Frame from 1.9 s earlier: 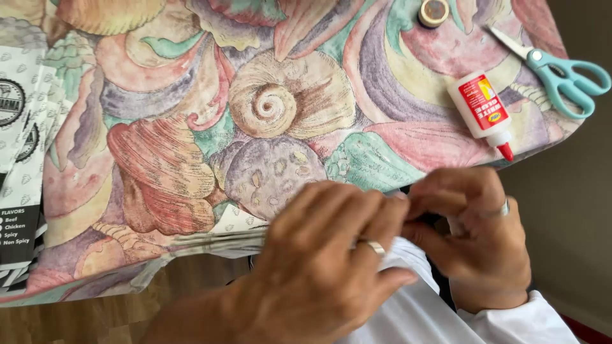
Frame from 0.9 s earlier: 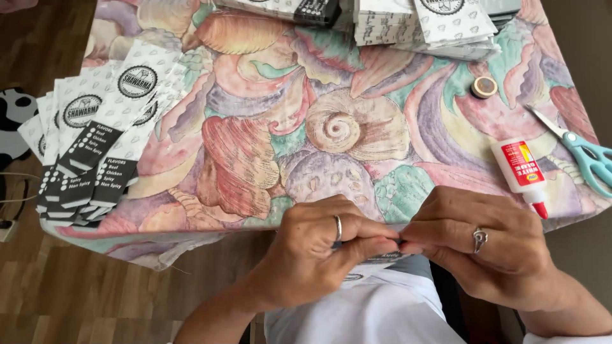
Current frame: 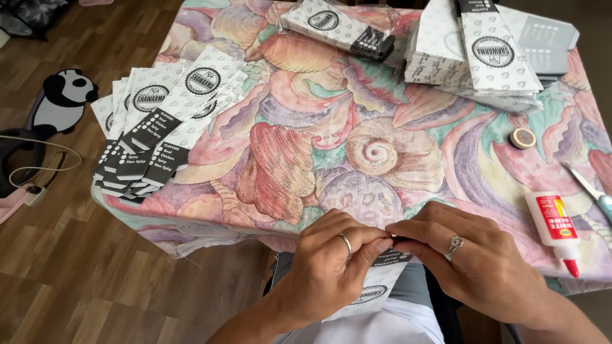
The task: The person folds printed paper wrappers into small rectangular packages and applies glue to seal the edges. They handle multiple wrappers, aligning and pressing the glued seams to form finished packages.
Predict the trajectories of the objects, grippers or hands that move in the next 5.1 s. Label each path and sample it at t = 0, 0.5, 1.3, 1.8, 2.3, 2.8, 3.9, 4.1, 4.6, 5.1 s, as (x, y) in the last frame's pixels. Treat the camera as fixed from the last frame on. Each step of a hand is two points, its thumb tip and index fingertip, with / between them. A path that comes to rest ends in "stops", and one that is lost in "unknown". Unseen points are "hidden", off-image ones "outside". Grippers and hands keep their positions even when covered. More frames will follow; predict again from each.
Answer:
bundle of folded shawarma wrappers: (371, 287) (321, 276) (345, 194) (341, 189) (334, 131) (329, 92) (323, 78) stops
loose pile of shawarma wrappers: (163, 119) (163, 119) (163, 119) (163, 119) (163, 119) (163, 116) (148, 133) stops
black and white shawarma wrapper: hidden hidden hidden hidden hidden hidden (289, 141) (349, 156) (411, 156) (412, 162)
black and white shawarma wrapper: hidden hidden hidden hidden hidden hidden (242, 161) (300, 168) (285, 169) (285, 169)
black and white shawarma wrapper: hidden hidden hidden hidden hidden hidden (207, 143) (247, 152) stops
left hand: (387, 240)/(382, 239) (344, 219)/(340, 220) (299, 197)/(292, 168) (297, 186)/(293, 164) (239, 145)/(222, 118) (196, 136)/(150, 106) (273, 192)/(253, 164) (313, 208)/(307, 172) (351, 209)/(363, 200) (415, 245)/(414, 233)
right hand: (406, 251)/(387, 228) (411, 224)/(397, 197) (412, 208)/(412, 190) (403, 203)/(405, 184) (396, 144)/(402, 129) (371, 103)/(375, 93) (327, 174)/(318, 157) (317, 209)/(318, 189) (428, 211)/(424, 205) (421, 242)/(424, 232)

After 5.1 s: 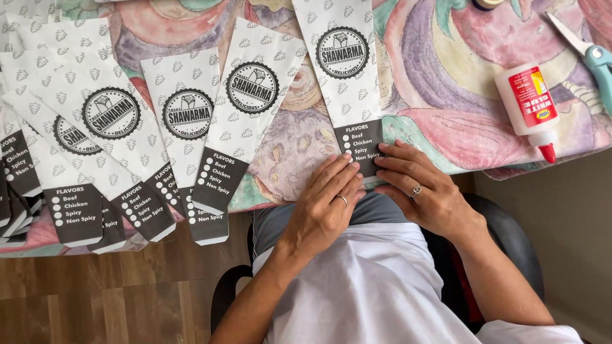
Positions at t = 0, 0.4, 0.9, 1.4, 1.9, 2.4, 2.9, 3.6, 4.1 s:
black and white shawarma wrapper: (346, 76) (349, 81) (346, 79) (345, 80) (455, 65) stops
black and white shawarma wrapper: (243, 110) (243, 110) (243, 110) (243, 110) (292, 104) (352, 76) (345, 79) (345, 84) (348, 84)
left hand: (367, 188)/(362, 175) (368, 179)/(364, 176) (358, 174)/(362, 170) (344, 177)/(358, 170) (275, 167)/(285, 129) (392, 130)/(372, 96) (364, 194)/(363, 182) (361, 177)/(359, 171) (351, 176)/(356, 167)
right hand: (371, 185)/(372, 174) (376, 178)/(380, 177) (374, 174)/(378, 168) (364, 178)/(359, 165) (469, 158)/(459, 144) (420, 171)/(420, 159) (373, 183)/(375, 173) (373, 177)/(380, 179) (396, 166)/(391, 165)

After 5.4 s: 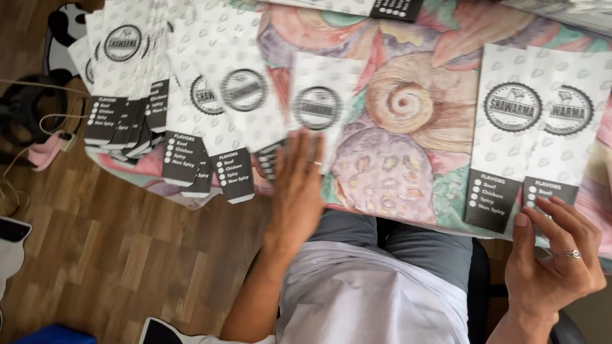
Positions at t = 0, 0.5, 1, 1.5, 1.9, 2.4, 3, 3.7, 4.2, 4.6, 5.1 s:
loose pile of shawarma wrappers: (122, 75) (122, 75) (143, 68) (147, 73) stops
black and white shawarma wrapper: (314, 124) (415, 130) (416, 130) (438, 125) (456, 118) (454, 117) (455, 116) (462, 117) stops
black and white shawarma wrapper: hidden (342, 110) (342, 110) (342, 110) (343, 110) (351, 109) (351, 109) (351, 109) (351, 109) (409, 108) (420, 112)
black and white shawarma wrapper: (249, 107) (221, 111) stops
left hand: (309, 178)/(321, 135) (285, 118)/(268, 80) (171, 53)/(123, 44) (341, 159)/(337, 136) (413, 216)/(408, 174) (431, 215)/(430, 204) (430, 202)/(430, 196) (430, 205)/(454, 195) (389, 189)/(410, 174) (398, 187)/(428, 161) (399, 214)/(401, 200)
right hand: (525, 209)/(527, 211) (400, 220)/(404, 198) (400, 220)/(404, 195) (423, 212)/(426, 187) (422, 226)/(430, 207) (439, 214)/(440, 212) (438, 205)/(444, 204) (486, 213)/(491, 201) (525, 216)/(548, 200) (447, 217)/(453, 198) (418, 213)/(424, 206)

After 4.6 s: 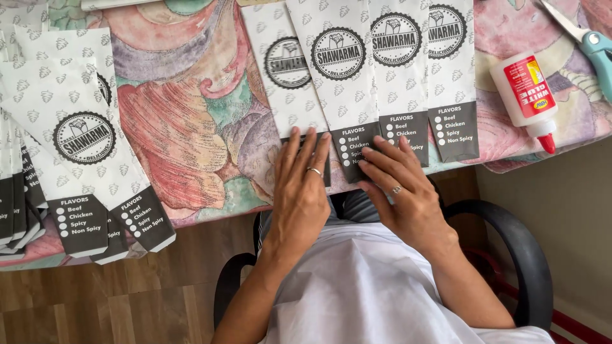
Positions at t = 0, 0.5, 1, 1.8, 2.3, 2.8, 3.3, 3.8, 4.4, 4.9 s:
black and white shawarma wrapper: (98, 158) (98, 158) (98, 158) (99, 158) (247, 98) (244, 99) (246, 103) stops
black and white shawarma wrapper: hidden hidden hidden hidden (59, 151) (59, 151) (59, 151) (59, 151) (190, 119) (198, 116)
left hand: (311, 170)/(325, 136) (320, 197)/(315, 184) (315, 189)/(313, 185) (194, 175)/(145, 167) (326, 164)/(288, 122) (269, 209)/(263, 196) (264, 202)/(262, 201) (240, 197)/(251, 193) (243, 183)/(218, 154) (232, 186)/(181, 156)
right hand: (362, 184)/(360, 165) (334, 191)/(336, 183) (327, 187)/(329, 189) (338, 187)/(321, 188) (337, 190)/(317, 184) (279, 204)/(276, 194) (274, 201)/(278, 200) (286, 193)/(280, 196) (289, 198)/(270, 196) (286, 199)/(268, 194)

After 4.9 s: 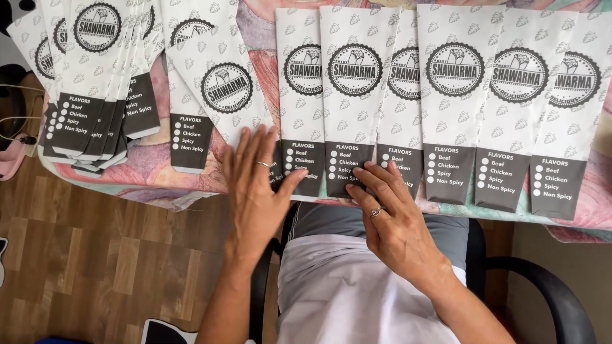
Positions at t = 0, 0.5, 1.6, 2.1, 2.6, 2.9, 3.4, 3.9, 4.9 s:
black and white shawarma wrapper: (353, 96) (353, 96) (353, 96) (353, 96) (353, 96) (353, 96) (345, 101) (332, 100) (332, 100)
black and white shawarma wrapper: (235, 109) (235, 109) (220, 105) (223, 106) (204, 102) (204, 102) (204, 102) (204, 102) (231, 99)
left hand: (308, 171)/(273, 129) (314, 181)/(315, 154) (220, 169)/(223, 133) (234, 168)/(231, 135) (298, 186)/(305, 167) (305, 186)/(310, 166) (294, 198)/(296, 189) (292, 190)/(292, 187) (262, 181)/(278, 151)
right hand: (364, 201)/(347, 190) (366, 203)/(348, 188) (366, 201)/(348, 188) (365, 203)/(347, 189) (368, 201)/(349, 185) (366, 202)/(348, 188) (314, 208)/(313, 196) (312, 195)/(313, 193) (317, 193)/(305, 185)

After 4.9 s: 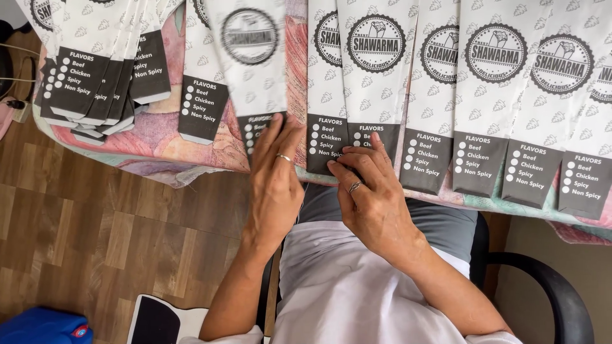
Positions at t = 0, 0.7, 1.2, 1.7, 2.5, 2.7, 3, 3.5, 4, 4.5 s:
black and white shawarma wrapper: (375, 72) (375, 72) (386, 71) (395, 74) stops
black and white shawarma wrapper: (254, 65) (289, 61) (286, 63) (287, 65) stops
black and white shawarma wrapper: (203, 48) (203, 48) (203, 48) (203, 48) (203, 48) (203, 48) (208, 48) (234, 64) (228, 64) (234, 65)
left hand: (280, 159)/(302, 127) (271, 156)/(287, 131) (283, 150)/(289, 130) (270, 170)/(273, 158) (271, 154)/(270, 150) (259, 151)/(270, 147) (206, 137)/(201, 109) (257, 155)/(250, 130) (227, 163)/(226, 152) (227, 156)/(226, 152)
right hand: (341, 175)/(330, 164) (349, 176)/(333, 161) (373, 182)/(372, 164) (289, 186)/(294, 169) (287, 162)/(283, 162) (293, 165)/(282, 165) (293, 171)/(279, 168) (291, 169)/(281, 165) (229, 168)/(238, 157) (237, 159)/(245, 160)

